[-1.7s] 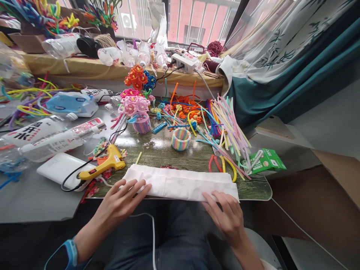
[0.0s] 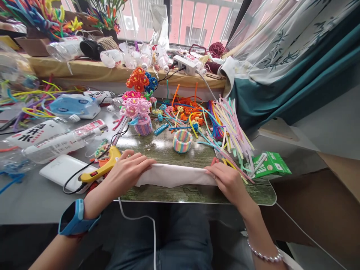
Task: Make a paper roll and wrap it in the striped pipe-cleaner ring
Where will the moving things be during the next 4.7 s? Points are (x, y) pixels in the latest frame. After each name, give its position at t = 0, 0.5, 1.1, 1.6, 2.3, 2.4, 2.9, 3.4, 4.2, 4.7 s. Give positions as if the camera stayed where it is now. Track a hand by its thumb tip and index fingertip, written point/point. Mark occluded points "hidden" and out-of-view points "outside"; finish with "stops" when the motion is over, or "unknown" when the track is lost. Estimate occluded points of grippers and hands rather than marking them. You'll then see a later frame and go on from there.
white paper sheet: (177, 175) (184, 187) (178, 188) (182, 187) (180, 184) (180, 184) (180, 185) (179, 184) (171, 179) (171, 179)
left hand: (149, 166)/(154, 165) (129, 194)/(147, 192) (132, 175)/(132, 175) (183, 175)/(182, 173) (187, 175)/(189, 174) (190, 175)/(192, 175) (191, 178)/(191, 178) (204, 174)/(200, 178) (208, 177)/(207, 181) unknown
right hand: (208, 172)/(203, 171) (219, 202)/(206, 194) (218, 202)/(212, 198) (185, 208)/(179, 197) (184, 204)/(177, 194) (184, 204)/(177, 194) (184, 205)/(177, 193) (190, 205)/(182, 194) (196, 202)/(194, 191) (203, 208)/(204, 192)

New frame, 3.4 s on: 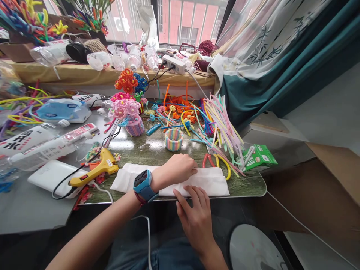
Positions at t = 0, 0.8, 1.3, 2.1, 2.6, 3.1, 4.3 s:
white paper sheet: (172, 182) (163, 178) (163, 178) (164, 178) (167, 181) (169, 183) (176, 180)
right hand: (182, 202)/(174, 192) (188, 199)/(186, 189) (195, 204)/(195, 188) (208, 186)/(203, 175) (213, 185)/(207, 177) (216, 186)/(210, 177) (224, 183)/(218, 181)

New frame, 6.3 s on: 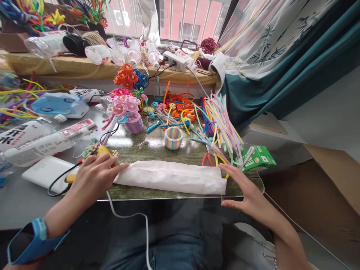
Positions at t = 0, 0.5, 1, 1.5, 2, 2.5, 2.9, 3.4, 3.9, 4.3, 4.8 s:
left hand: (117, 166)/(128, 165) (115, 167)/(125, 167) (112, 168)/(127, 166) (115, 167)/(126, 164) (109, 174)/(129, 169) (115, 175)/(132, 169) (121, 180)/(138, 166) (138, 182)/(151, 166) (147, 182)/(162, 166) (145, 183)/(158, 169) (177, 186)/(173, 166)
right hand: (221, 197)/(219, 169) (227, 174)/(226, 167) (213, 171)/(211, 161) (221, 172)/(220, 170) (225, 172)/(218, 175) (225, 172)/(214, 172) (229, 174)/(215, 172) (225, 182)/(215, 171) (207, 179)/(208, 163) (167, 183)/(171, 164) (177, 189)/(186, 167)

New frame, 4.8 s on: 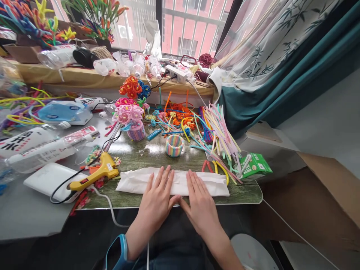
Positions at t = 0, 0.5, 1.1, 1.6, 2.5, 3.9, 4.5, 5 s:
left hand: (179, 194)/(174, 173) (178, 192)/(175, 173) (178, 191)/(175, 172) (177, 192)/(174, 172) (174, 192)/(179, 184) (177, 169)/(171, 176) (171, 164)/(171, 170) (169, 192)/(172, 179)
right hand: (179, 196)/(187, 174) (206, 189)/(201, 174) (211, 193)/(205, 178) (194, 196)/(193, 177) (176, 187)/(175, 193) (175, 169)/(174, 190) (173, 167)/(164, 179) (186, 171)/(183, 174)

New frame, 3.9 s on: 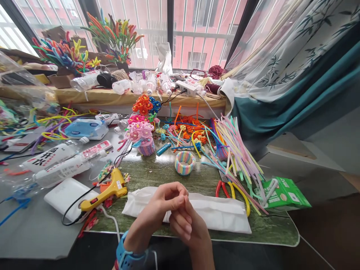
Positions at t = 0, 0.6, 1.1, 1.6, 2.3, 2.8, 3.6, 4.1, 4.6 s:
white paper sheet: (186, 210) (186, 210) (185, 210) (184, 196) stops
left hand: (188, 198)/(181, 202) (182, 187)/(182, 194) (179, 218)/(183, 202) (175, 205)/(182, 193) (167, 191)/(170, 185) (168, 192)/(172, 189) (150, 194)/(148, 180) (147, 193)/(145, 180) (140, 197)/(155, 189)
right hand: (186, 196)/(185, 219) (184, 194)/(174, 204) (198, 198)/(195, 200) (246, 258)/outside (194, 194)/(192, 187) (193, 195)/(189, 191) (217, 205)/(213, 197) (219, 209)/(216, 196) (216, 216)/(209, 207)

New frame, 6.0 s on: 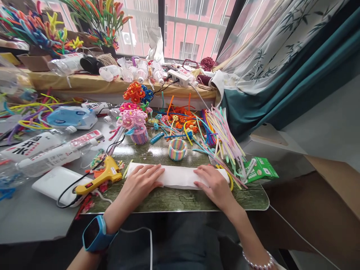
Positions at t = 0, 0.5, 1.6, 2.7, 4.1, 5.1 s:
white paper sheet: (178, 176) (177, 175) (177, 182) (177, 183) (183, 182) (179, 184)
yellow hot glue gun: (104, 175) (104, 175) (104, 175) (102, 169) (156, 180) (110, 177)
left hand: (161, 181)/(164, 171) (162, 176)/(164, 173) (165, 174)/(165, 172) (100, 176)/(93, 173) (160, 186)/(152, 194) (158, 179)/(162, 164)
right hand: (196, 180)/(194, 172) (191, 180)/(189, 174) (184, 177)/(183, 173) (186, 174)/(180, 173) (192, 176)/(181, 171) (186, 180)/(181, 169)

